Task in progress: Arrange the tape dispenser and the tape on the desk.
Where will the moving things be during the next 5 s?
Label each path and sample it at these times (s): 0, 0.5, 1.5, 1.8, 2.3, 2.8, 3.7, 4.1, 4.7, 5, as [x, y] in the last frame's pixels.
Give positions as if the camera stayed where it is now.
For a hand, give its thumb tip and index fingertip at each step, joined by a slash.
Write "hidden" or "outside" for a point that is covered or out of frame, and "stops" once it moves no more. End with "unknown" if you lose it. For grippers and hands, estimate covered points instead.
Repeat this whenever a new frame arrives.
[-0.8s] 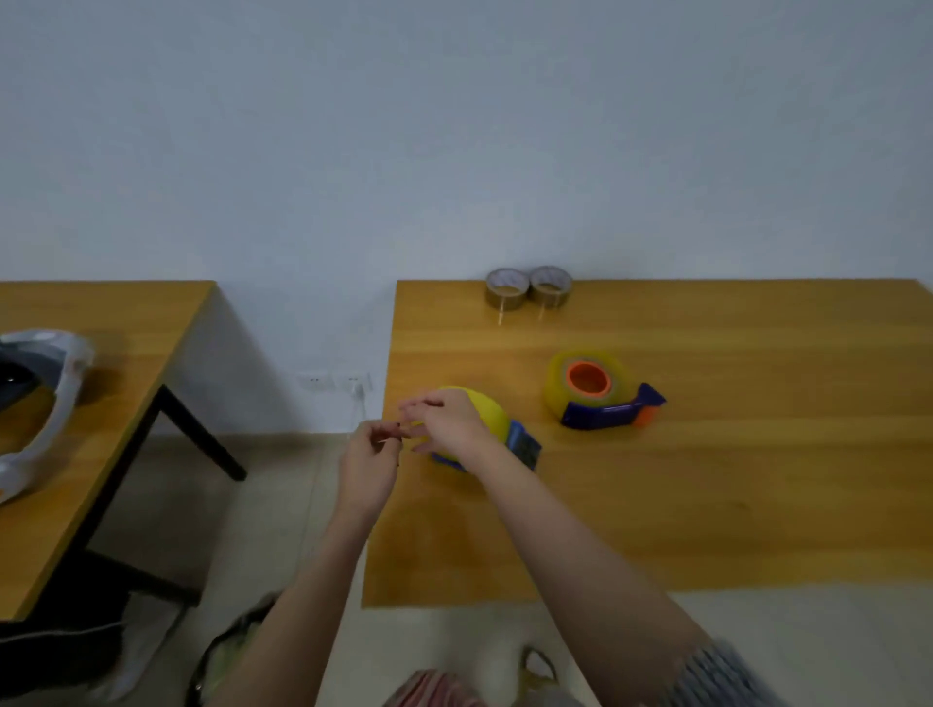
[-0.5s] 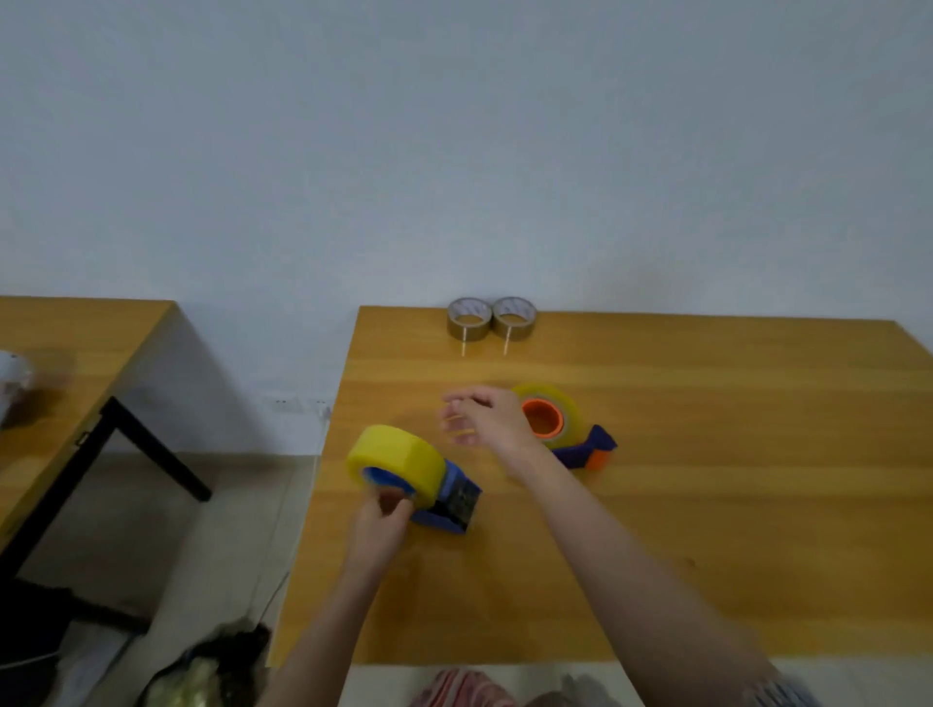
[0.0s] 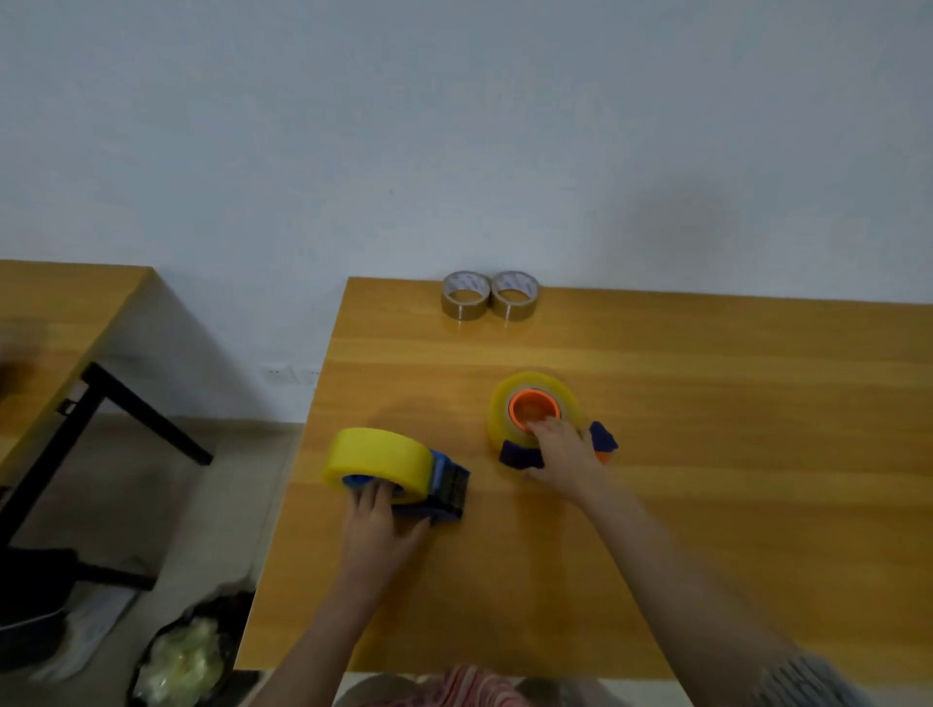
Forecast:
blue tape dispenser with yellow tape: [397, 472] [404, 462] [447, 441] [441, 462] [437, 471] stops
orange and navy tape dispenser with yellow tape: [542, 423] [553, 441] [564, 442] [562, 448] [541, 480] [544, 482] [547, 473] stops
brown tape roll: [465, 294] [465, 294] [465, 294] [465, 294] [465, 294] [465, 294] [465, 294] [465, 294] [484, 314] [523, 319]
brown tape roll: [513, 294] [513, 294] [513, 294] [513, 294] [513, 294] [513, 294] [513, 294] [513, 294] [541, 312] [587, 324]
left hand: [439, 535]/[402, 517] [429, 558]/[407, 516] [439, 482]/[451, 448] [416, 477]/[436, 465] [395, 471]/[424, 428] [418, 461]/[382, 435] [443, 374]/[418, 353] [468, 310]/[447, 300] [479, 313]/[481, 329] [521, 316]/[527, 333]
right hand: [522, 466]/[529, 419] [518, 467]/[546, 456] [523, 459]/[555, 456] [525, 468]/[554, 460] [510, 434]/[546, 459] [564, 460]/[581, 423] [532, 382]/[546, 374] [522, 305]/[523, 295] [545, 325]/[551, 331] [593, 332]/[599, 333]

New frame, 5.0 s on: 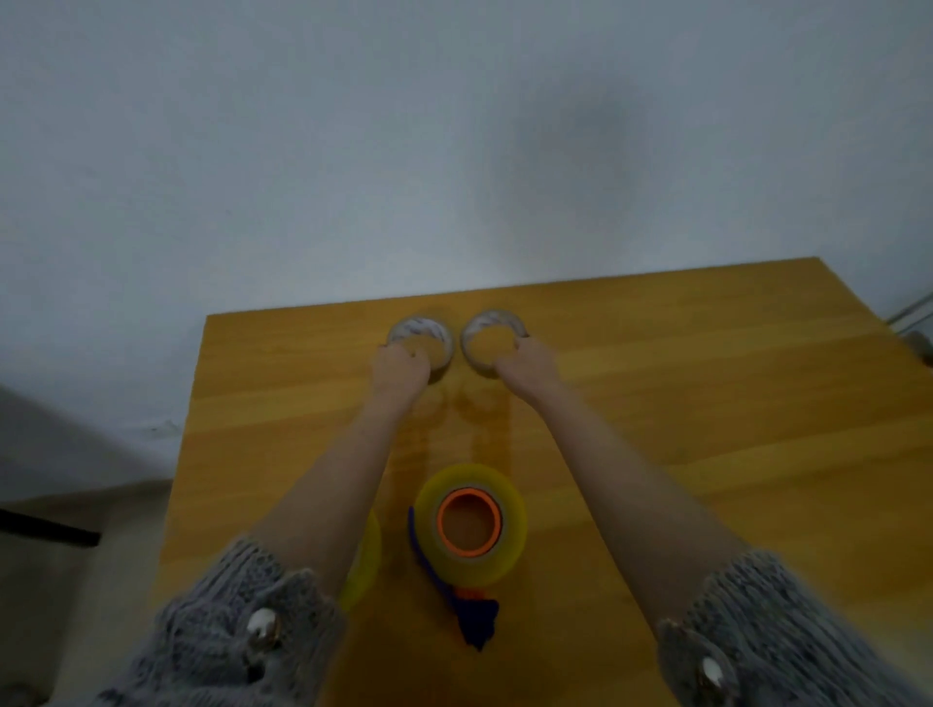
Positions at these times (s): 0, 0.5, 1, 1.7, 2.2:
brown tape roll: [420, 347] [558, 343] [632, 340] [750, 300] [768, 275]
brown tape roll: [493, 341] [642, 335] [703, 321] [806, 287] [833, 264]
left hand: [415, 349]/[424, 369] [567, 354]/[587, 369] [648, 349]/[640, 362] [770, 309]/[740, 306] [791, 283]/[765, 281]
right hand: [498, 356]/[507, 352] [661, 355]/[658, 345] [732, 330]/[727, 315] [839, 291]/[819, 286] [850, 273]/[855, 278]

